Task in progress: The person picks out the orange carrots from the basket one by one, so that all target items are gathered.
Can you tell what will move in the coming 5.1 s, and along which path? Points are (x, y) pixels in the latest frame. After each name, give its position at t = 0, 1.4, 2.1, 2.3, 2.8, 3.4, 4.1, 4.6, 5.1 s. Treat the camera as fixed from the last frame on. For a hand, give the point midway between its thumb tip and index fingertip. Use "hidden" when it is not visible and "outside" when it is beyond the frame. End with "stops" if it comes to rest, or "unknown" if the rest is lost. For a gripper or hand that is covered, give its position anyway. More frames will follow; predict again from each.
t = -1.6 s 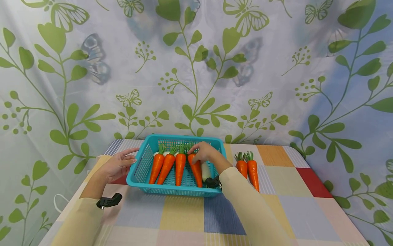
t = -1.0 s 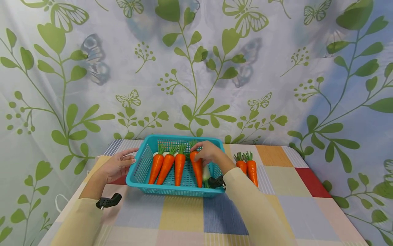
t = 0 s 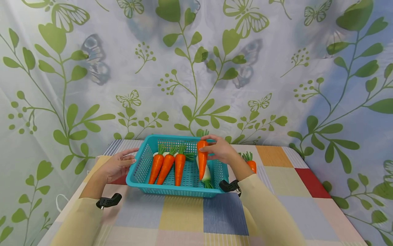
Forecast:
orange carrot: (202, 157) (228, 160) (246, 163) (250, 166) (263, 170) (266, 174) (262, 174) stops
right hand: (202, 144) (233, 147) (255, 150) (259, 153) (269, 158) (271, 162) (265, 163) stops

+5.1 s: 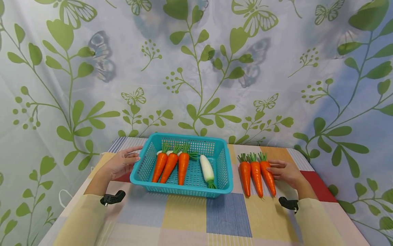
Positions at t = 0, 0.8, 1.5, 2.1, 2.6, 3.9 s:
right hand: (271, 165) (271, 164) (263, 159) (244, 157) (230, 153) (197, 149)

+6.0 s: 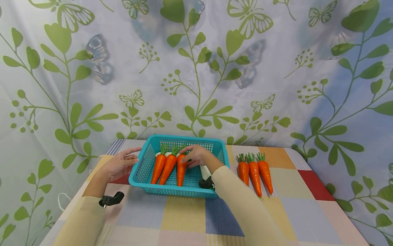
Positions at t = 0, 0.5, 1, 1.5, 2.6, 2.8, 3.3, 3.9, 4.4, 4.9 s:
orange carrot: (181, 169) (181, 169) (182, 168) (182, 168) (189, 164) (190, 163) (197, 159) (211, 158) (220, 158) (231, 160)
right hand: (182, 158) (182, 159) (182, 159) (183, 158) (189, 152) (190, 150) (197, 147) (212, 144) (223, 144) (234, 146)

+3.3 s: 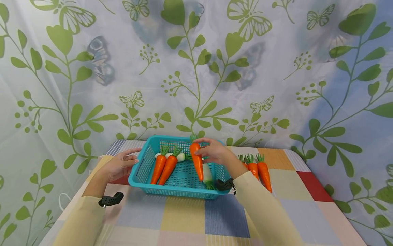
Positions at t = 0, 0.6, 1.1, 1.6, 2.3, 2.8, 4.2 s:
orange carrot: (196, 160) (210, 158) (219, 159) (230, 161) (247, 167) (259, 171) (275, 178)
right hand: (197, 148) (211, 145) (222, 145) (233, 147) (251, 154) (263, 158) (277, 167)

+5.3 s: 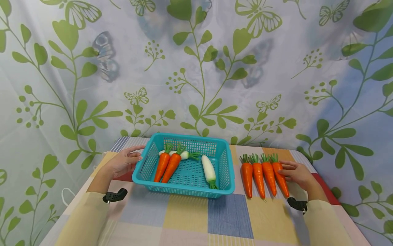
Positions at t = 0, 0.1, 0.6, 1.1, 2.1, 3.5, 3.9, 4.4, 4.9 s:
right hand: (282, 167) (282, 167) (283, 168) (282, 168) (283, 166) (241, 158) (227, 157) (211, 154) (196, 150)

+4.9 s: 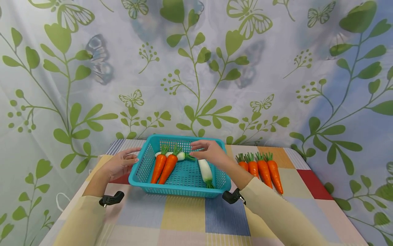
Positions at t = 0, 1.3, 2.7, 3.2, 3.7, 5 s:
orange carrot: (168, 167) (168, 167) (168, 168) (168, 168) (172, 167) (177, 161)
right hand: (192, 150) (177, 146) (172, 158) (171, 159) (172, 158) (179, 148)

